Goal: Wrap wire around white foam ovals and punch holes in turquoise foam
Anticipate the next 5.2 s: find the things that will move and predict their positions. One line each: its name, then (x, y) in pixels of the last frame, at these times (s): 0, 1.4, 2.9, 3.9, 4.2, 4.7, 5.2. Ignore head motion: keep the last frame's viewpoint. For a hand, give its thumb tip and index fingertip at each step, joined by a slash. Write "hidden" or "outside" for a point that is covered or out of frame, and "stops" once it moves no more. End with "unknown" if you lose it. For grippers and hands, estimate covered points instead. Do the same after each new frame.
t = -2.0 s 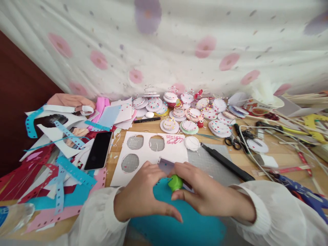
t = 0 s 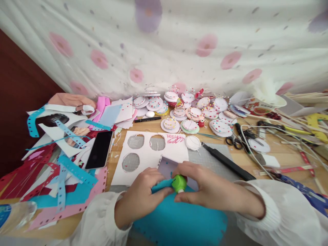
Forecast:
small green hole punch: (179, 183) (176, 187) (178, 167) (182, 232) (161, 206) (169, 174) (172, 172)
turquoise foam sheet: (178, 217) (175, 220) (161, 224) outside outside (182, 219) (186, 216)
left hand: (172, 189)/(171, 189) (182, 208)/(171, 192) (155, 190)/(146, 202) outside/(180, 225) (160, 196)/(162, 190) (168, 166)/(170, 167) (173, 172)/(174, 169)
right hand: (177, 199)/(178, 186) (177, 197)/(175, 191) (179, 171)/(171, 169) outside/(178, 230) (190, 217)/(182, 195) (178, 179)/(175, 180) (181, 177)/(178, 179)

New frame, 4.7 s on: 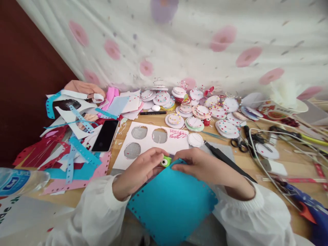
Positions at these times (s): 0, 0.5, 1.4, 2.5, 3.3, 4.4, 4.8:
small green hole punch: (166, 161) (169, 161) (168, 169) (172, 169) (173, 170) (170, 168) (172, 173)
turquoise foam sheet: (173, 203) (177, 202) (184, 202) (184, 205) (185, 206) (188, 206) (186, 216)
left hand: (165, 154)/(168, 156) (170, 160)/(172, 159) (173, 174)/(171, 161) (176, 173)/(176, 161) (180, 180)/(176, 164) (177, 174)/(173, 164) (178, 180)/(175, 175)
right hand: (174, 168)/(171, 169) (178, 167)/(174, 169) (187, 170)/(195, 178) (185, 171)/(189, 179) (185, 170)/(188, 179) (182, 168)/(180, 170) (172, 191)/(162, 164)

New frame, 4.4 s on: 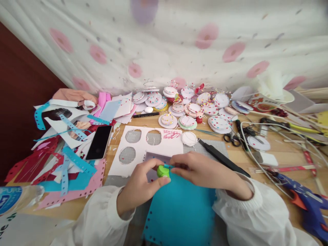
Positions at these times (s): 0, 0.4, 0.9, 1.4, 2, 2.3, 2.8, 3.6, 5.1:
small green hole punch: (163, 172) (164, 176) (160, 178) (159, 174) (157, 172) (156, 173) (159, 179) (162, 181) (156, 175)
turquoise foam sheet: (180, 208) (178, 220) (173, 227) (178, 216) (176, 212) (176, 212) (172, 216) (178, 220) (178, 213)
left hand: (169, 177)/(166, 167) (170, 183)/(168, 178) (167, 186)/(165, 181) (164, 184)/(165, 169) (159, 178)/(163, 167) (158, 179)/(162, 168) (165, 190)/(164, 171) (168, 189)/(166, 179) (160, 183)/(163, 167)
right hand: (173, 171)/(173, 173) (164, 196)/(154, 169) (159, 193)/(151, 174) (178, 181)/(180, 186) (181, 176)/(185, 184) (181, 177)/(185, 184) (176, 180)/(175, 185) (167, 198)/(161, 168) (178, 175)/(186, 183)

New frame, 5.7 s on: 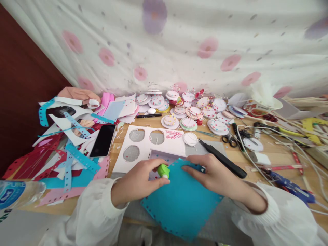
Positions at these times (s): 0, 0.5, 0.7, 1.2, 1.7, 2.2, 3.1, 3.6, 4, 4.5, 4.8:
small green hole punch: (163, 171) (166, 174) (166, 172) (166, 172) (167, 171) (166, 171) (170, 172) (164, 170) (161, 162) (174, 167) (179, 169)
turquoise foam sheet: (182, 200) (179, 205) (181, 204) (180, 203) (179, 203) (178, 203) (181, 206) (179, 199) (177, 195) (176, 212) (174, 209)
left hand: (170, 181)/(171, 166) (173, 185)/(171, 171) (173, 182)/(172, 166) (173, 181)/(172, 166) (174, 182)/(172, 168) (173, 180)/(170, 172) (172, 179)/(175, 175) (171, 181)/(169, 171) (167, 170)/(167, 166) (172, 186)/(176, 161) (168, 182)/(171, 163)
right hand: (184, 168)/(192, 176) (181, 171)/(181, 176) (182, 171)/(181, 175) (182, 169)/(186, 177) (182, 170)/(184, 176) (181, 169)/(181, 175) (172, 186)/(166, 171) unknown

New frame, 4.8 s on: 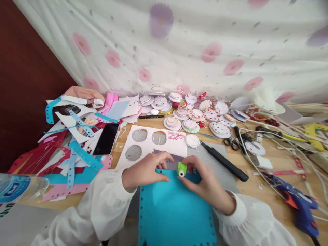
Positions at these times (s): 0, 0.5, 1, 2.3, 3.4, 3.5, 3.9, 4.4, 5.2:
small green hole punch: (181, 169) (192, 150) (170, 153) (167, 166) (164, 165) (164, 165) (165, 167) (169, 168) (173, 168)
turquoise foam sheet: (176, 208) (173, 193) (172, 183) (164, 191) (162, 198) (162, 197) (163, 198) (164, 200) (170, 201)
left hand: (170, 181)/(174, 163) (165, 167)/(164, 161) (161, 163)/(161, 159) (160, 163)/(162, 158) (160, 163)/(163, 160) (160, 163)/(162, 160) (161, 164)/(162, 161) (177, 186)/(161, 169) (171, 178)/(162, 172)
right hand: (182, 176)/(183, 167) (189, 154)/(189, 146) (171, 159)/(171, 153) (164, 174)/(164, 170) (159, 174)/(165, 173) (159, 174)/(166, 173) (162, 176)/(169, 173) (170, 177)/(169, 173) (171, 180)/(170, 173)

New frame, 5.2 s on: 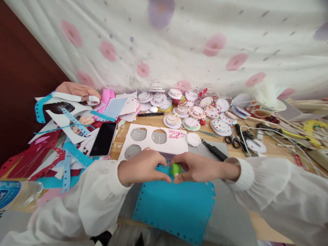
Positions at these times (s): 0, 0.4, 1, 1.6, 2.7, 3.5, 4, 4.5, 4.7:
small green hole punch: (175, 169) (175, 167) (176, 162) (181, 156) (181, 154) (182, 155) (197, 152) (187, 158) (183, 168)
turquoise foam sheet: (174, 205) (173, 204) (169, 204) (170, 202) (173, 215) (179, 208) (166, 208) (159, 204) (165, 201)
left hand: (174, 181)/(164, 173) (168, 175)/(162, 176) (163, 175)/(156, 177) (164, 175)/(166, 171) (172, 156)/(174, 157) (175, 158)/(176, 158) (169, 155)/(168, 160) (163, 171)/(168, 173) (164, 170)/(171, 172)
right hand: (174, 183)/(173, 174) (173, 178)/(174, 175) (174, 160)/(173, 170) (179, 148)/(182, 166) (184, 149)/(179, 162) (183, 149)/(178, 162) (191, 143)/(203, 163) (187, 164)/(185, 163) (181, 178)/(182, 172)

